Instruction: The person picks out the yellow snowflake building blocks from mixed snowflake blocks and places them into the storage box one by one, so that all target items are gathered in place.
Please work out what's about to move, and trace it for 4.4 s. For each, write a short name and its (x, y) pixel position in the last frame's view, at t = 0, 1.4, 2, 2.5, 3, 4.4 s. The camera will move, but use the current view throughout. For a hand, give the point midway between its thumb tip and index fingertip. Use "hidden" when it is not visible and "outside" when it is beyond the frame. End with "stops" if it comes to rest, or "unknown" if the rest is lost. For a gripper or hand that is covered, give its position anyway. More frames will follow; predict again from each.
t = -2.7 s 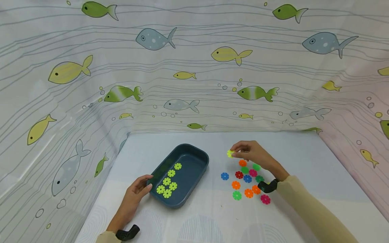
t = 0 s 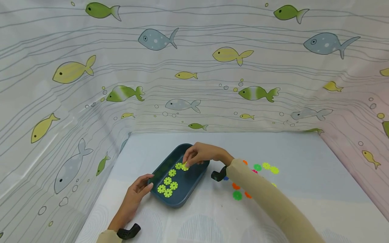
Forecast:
yellow snowflake block: (185, 167) (175, 169) (179, 176) stops
right hand: (181, 165) (171, 168) (174, 175) (173, 176) (169, 170) (209, 163)

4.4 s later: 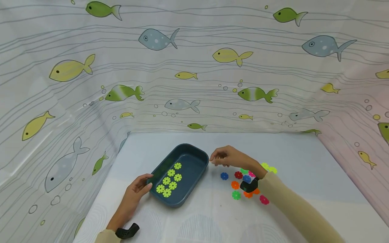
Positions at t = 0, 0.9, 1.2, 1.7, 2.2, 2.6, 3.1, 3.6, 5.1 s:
yellow snowflake block: (270, 187) (270, 187) (270, 187) (270, 187) (270, 187) (271, 186) (271, 186) (270, 187) (260, 174)
right hand: (209, 163) (242, 169) (251, 173) (265, 179) (268, 185) (268, 187) (269, 187) (269, 187) (260, 176)

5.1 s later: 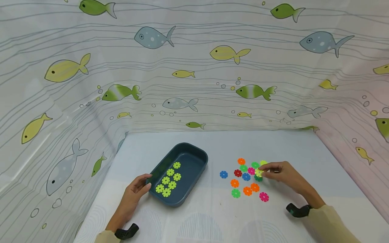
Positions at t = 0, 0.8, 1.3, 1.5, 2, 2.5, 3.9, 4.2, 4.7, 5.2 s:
yellow snowflake block: (259, 172) (248, 169) (242, 166) (238, 165) (229, 162) (219, 159) (193, 161) (188, 162) (182, 164) (175, 164)
right hand: (259, 173) (248, 170) (242, 167) (237, 165) (228, 162) (218, 159) (191, 159) (185, 161) (178, 163) (172, 164)

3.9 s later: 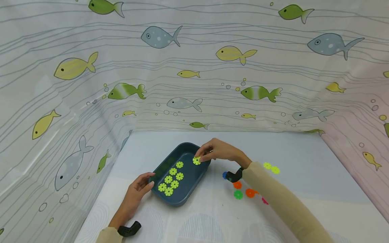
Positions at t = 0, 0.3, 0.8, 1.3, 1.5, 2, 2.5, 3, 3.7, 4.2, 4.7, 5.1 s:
yellow snowflake block: (196, 161) (191, 162) (185, 164) (179, 164) (178, 163) (177, 162) (180, 167) (184, 170) stops
right hand: (194, 159) (188, 161) (181, 163) (175, 163) (174, 162) (173, 161) (176, 166) (180, 169) (179, 165) (187, 159) (207, 159) (221, 162)

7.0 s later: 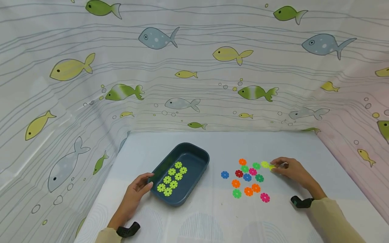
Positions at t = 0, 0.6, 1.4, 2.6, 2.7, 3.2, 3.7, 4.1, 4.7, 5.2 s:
yellow snowflake block: (272, 167) (273, 168) (273, 169) (262, 161) (259, 161) (248, 161) (238, 160) (228, 158) (214, 161) (202, 163)
right hand: (269, 168) (271, 169) (273, 169) (261, 161) (259, 162) (248, 160) (237, 160) (227, 158) (212, 160) (200, 162)

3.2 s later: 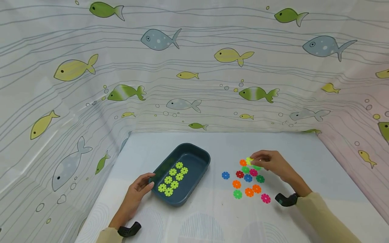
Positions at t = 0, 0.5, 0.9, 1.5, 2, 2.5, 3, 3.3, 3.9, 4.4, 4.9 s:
yellow snowflake block: (249, 161) (239, 160) (229, 159) (215, 161) (203, 163) (193, 166) (184, 170) (182, 172) (178, 176) (174, 179) (174, 187)
right hand: (249, 161) (238, 160) (228, 159) (213, 160) (201, 162) (191, 165) (181, 169) (178, 171) (173, 175) (169, 177) (170, 186)

